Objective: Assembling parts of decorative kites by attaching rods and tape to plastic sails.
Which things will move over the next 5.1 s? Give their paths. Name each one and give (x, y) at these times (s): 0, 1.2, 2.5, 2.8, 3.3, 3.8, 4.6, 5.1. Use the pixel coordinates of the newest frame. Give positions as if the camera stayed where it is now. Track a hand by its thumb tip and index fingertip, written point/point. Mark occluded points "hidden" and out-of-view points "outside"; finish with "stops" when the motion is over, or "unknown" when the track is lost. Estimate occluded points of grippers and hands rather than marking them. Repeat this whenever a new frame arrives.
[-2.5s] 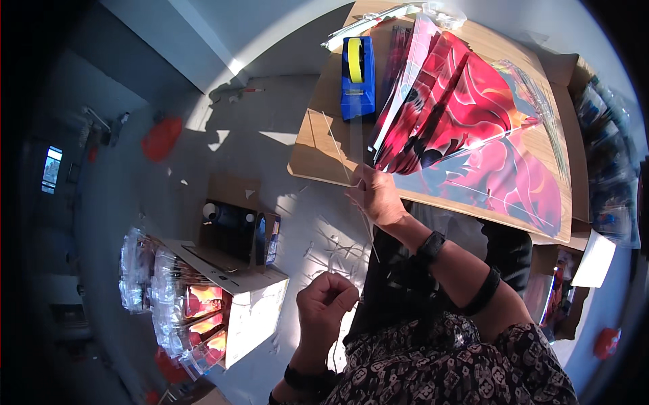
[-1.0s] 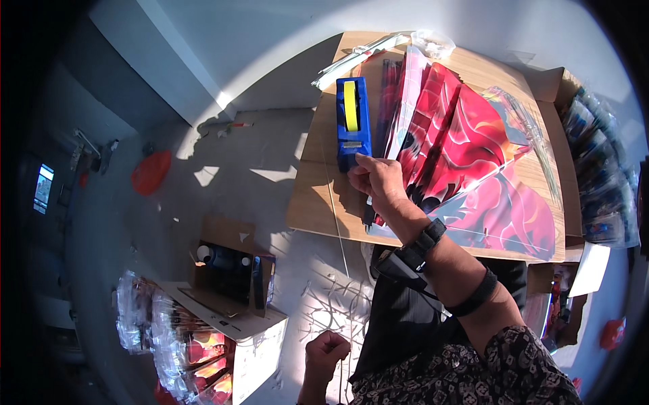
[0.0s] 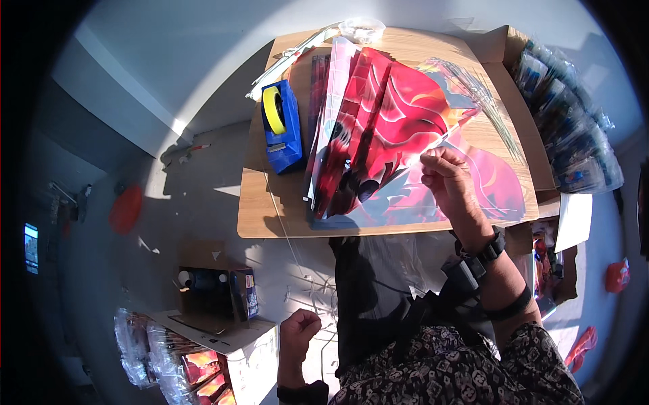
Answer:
long clear tape strip: (365, 238) (455, 209) (448, 210) (451, 209) (451, 210) (451, 210) (459, 210) (441, 209)
left hand: (321, 324)/(318, 320) (380, 203)/(379, 204) (370, 207)/(368, 203) (377, 207)/(374, 202) (378, 207)/(374, 202) (379, 210)/(371, 201) (398, 220)/(396, 198) (377, 230)/(363, 202)
right hand: (423, 159)/(435, 165) (512, 212)/(513, 215) (508, 209)/(513, 215) (514, 209)/(517, 216) (514, 209)/(517, 216) (513, 210)/(517, 217) (512, 213)/(522, 203) (499, 225)/(519, 201)

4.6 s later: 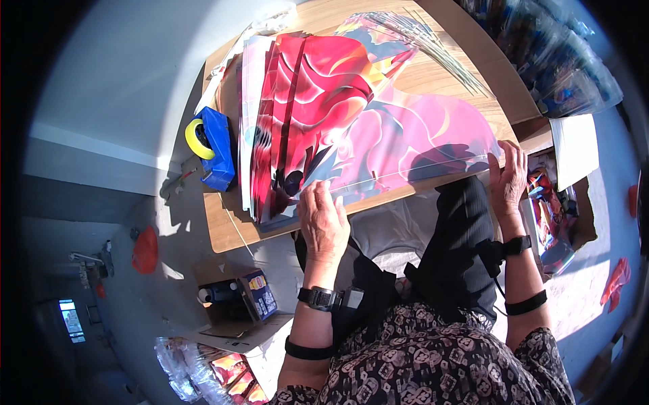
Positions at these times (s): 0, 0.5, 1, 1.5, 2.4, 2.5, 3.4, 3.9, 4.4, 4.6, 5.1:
long clear tape strip: (411, 172) (392, 174) stops
short clear tape piece: hidden hidden hidden hidden (202, 168) (203, 166) (209, 178) (215, 184) (233, 194) (283, 185) (362, 170)
left hand: (342, 201)/(328, 180) (327, 216)/(303, 193) (200, 178)/(201, 178) (202, 169)/(202, 171) (203, 172)/(195, 171) (206, 168)/(198, 164) (208, 183)/(204, 190) (213, 184)/(210, 194) (244, 190)/(227, 194) (296, 185)/(273, 179) (378, 173)/(356, 161)
right hand: (486, 158)/(497, 142) (474, 175)/(493, 141) (423, 151)/(430, 127) (420, 150)/(431, 129) unknown

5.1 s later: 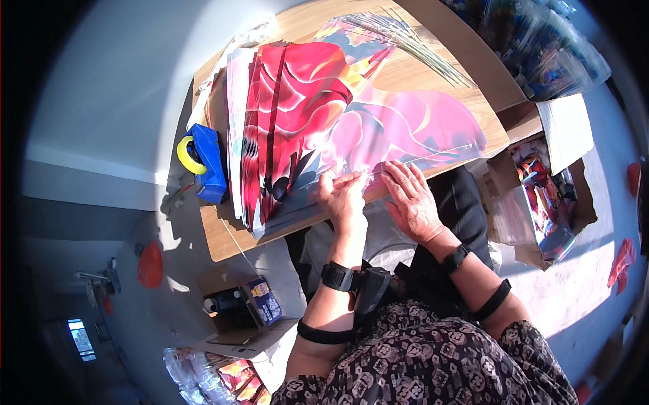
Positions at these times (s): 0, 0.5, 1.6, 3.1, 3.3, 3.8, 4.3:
left hand: (363, 173)/(341, 164) (366, 173)/(345, 165) (344, 194)/(345, 181) (370, 198)/(351, 172) (369, 201)/(348, 172) (343, 214)/(316, 187) (333, 215)/(309, 191)
right hand: (391, 206)/(385, 174) (392, 207)/(384, 174) (390, 200)/(374, 170) (379, 203)/(365, 168) (378, 205)/(366, 169) (452, 165)/(458, 136) (470, 151)/(470, 132)

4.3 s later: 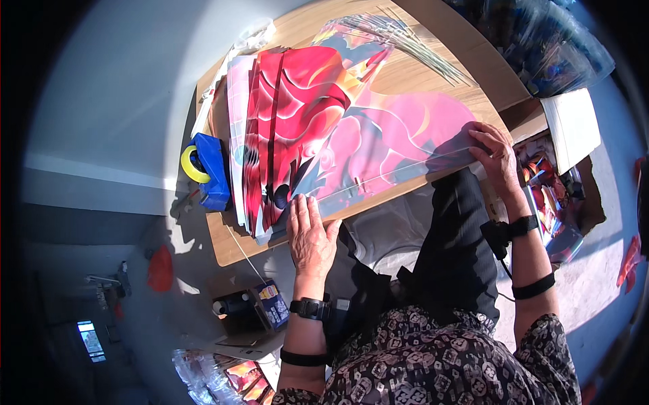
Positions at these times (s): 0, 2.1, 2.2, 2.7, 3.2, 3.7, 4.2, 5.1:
red and pink printed plastic kite sail: (390, 142) (308, 99) stops
thin white kite rod: hidden (389, 75) (365, 106) (371, 160) (362, 177) (386, 171) (387, 172) (415, 159)
left hand: (335, 221)/(311, 197) (325, 142)/(319, 138) (373, 148)/(367, 143) (326, 208)/(328, 206) (319, 194)/(320, 192) (367, 196)/(351, 177) (372, 208)/(349, 181) (370, 209)/(348, 183)
right hand: (473, 152)/(473, 133) (424, 116)/(430, 118) (403, 170)/(411, 171) (418, 169)/(420, 148) (407, 166)/(409, 159) (425, 163)/(426, 160) unknown

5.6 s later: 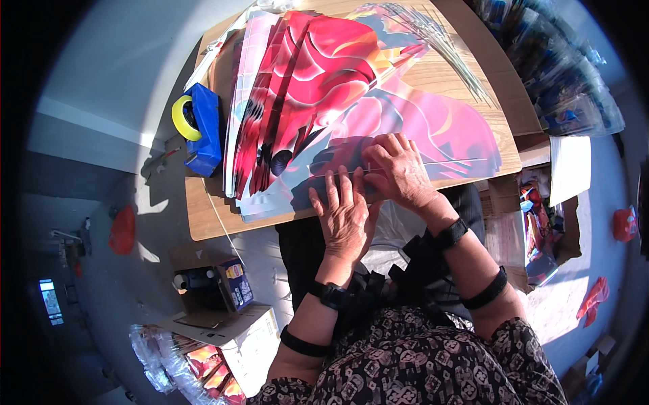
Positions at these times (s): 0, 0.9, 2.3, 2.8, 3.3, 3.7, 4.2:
thin white kite rod: (426, 164) (400, 165) stops
left hand: (372, 201)/(356, 170) (372, 205)/(355, 170) (367, 206)/(355, 170) (369, 207)/(355, 170) (373, 206)/(355, 170) (372, 207)/(354, 169) (235, 236)/(231, 244)
right hand: (371, 174)/(370, 156) (404, 168)/(406, 163) (401, 169)/(404, 164) (403, 170)/(405, 164) (406, 166)/(407, 162) (405, 166)/(405, 161) (369, 191)/(374, 187)

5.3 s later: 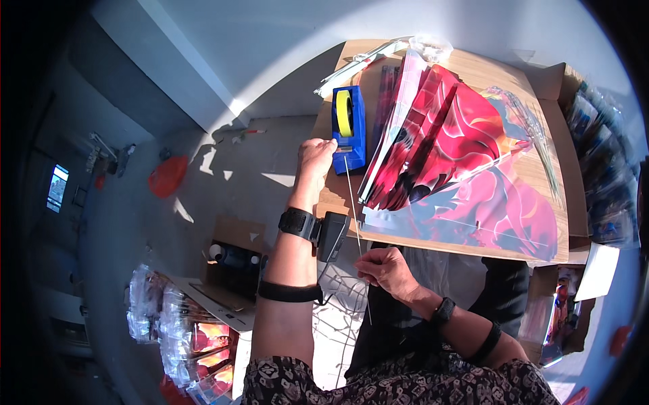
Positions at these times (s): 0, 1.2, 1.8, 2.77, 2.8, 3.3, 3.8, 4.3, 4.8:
long thin white rod: (358, 240) (356, 244) (350, 232) (343, 227) stops
long clear tape strip: (342, 149) (349, 212) (345, 240) (342, 246) (342, 246) (340, 243) (358, 246) (484, 279) (498, 253)
left hand: (337, 136)/(334, 141) (355, 319)/(351, 322) (337, 328)/(332, 326) (341, 335)/(339, 333) (341, 335)/(339, 333) (336, 326)/(335, 327) (333, 328)/(331, 327) (400, 301)/(398, 298) (422, 242)/(424, 240)
right hand: (358, 264)/(357, 270) (356, 252)/(361, 246) (343, 207)/(343, 200) (358, 165)/(357, 167) (357, 167)/(357, 168) (346, 161)/(348, 162) (381, 165)/(387, 167) (549, 260)/(553, 263) (548, 255)/(546, 258)

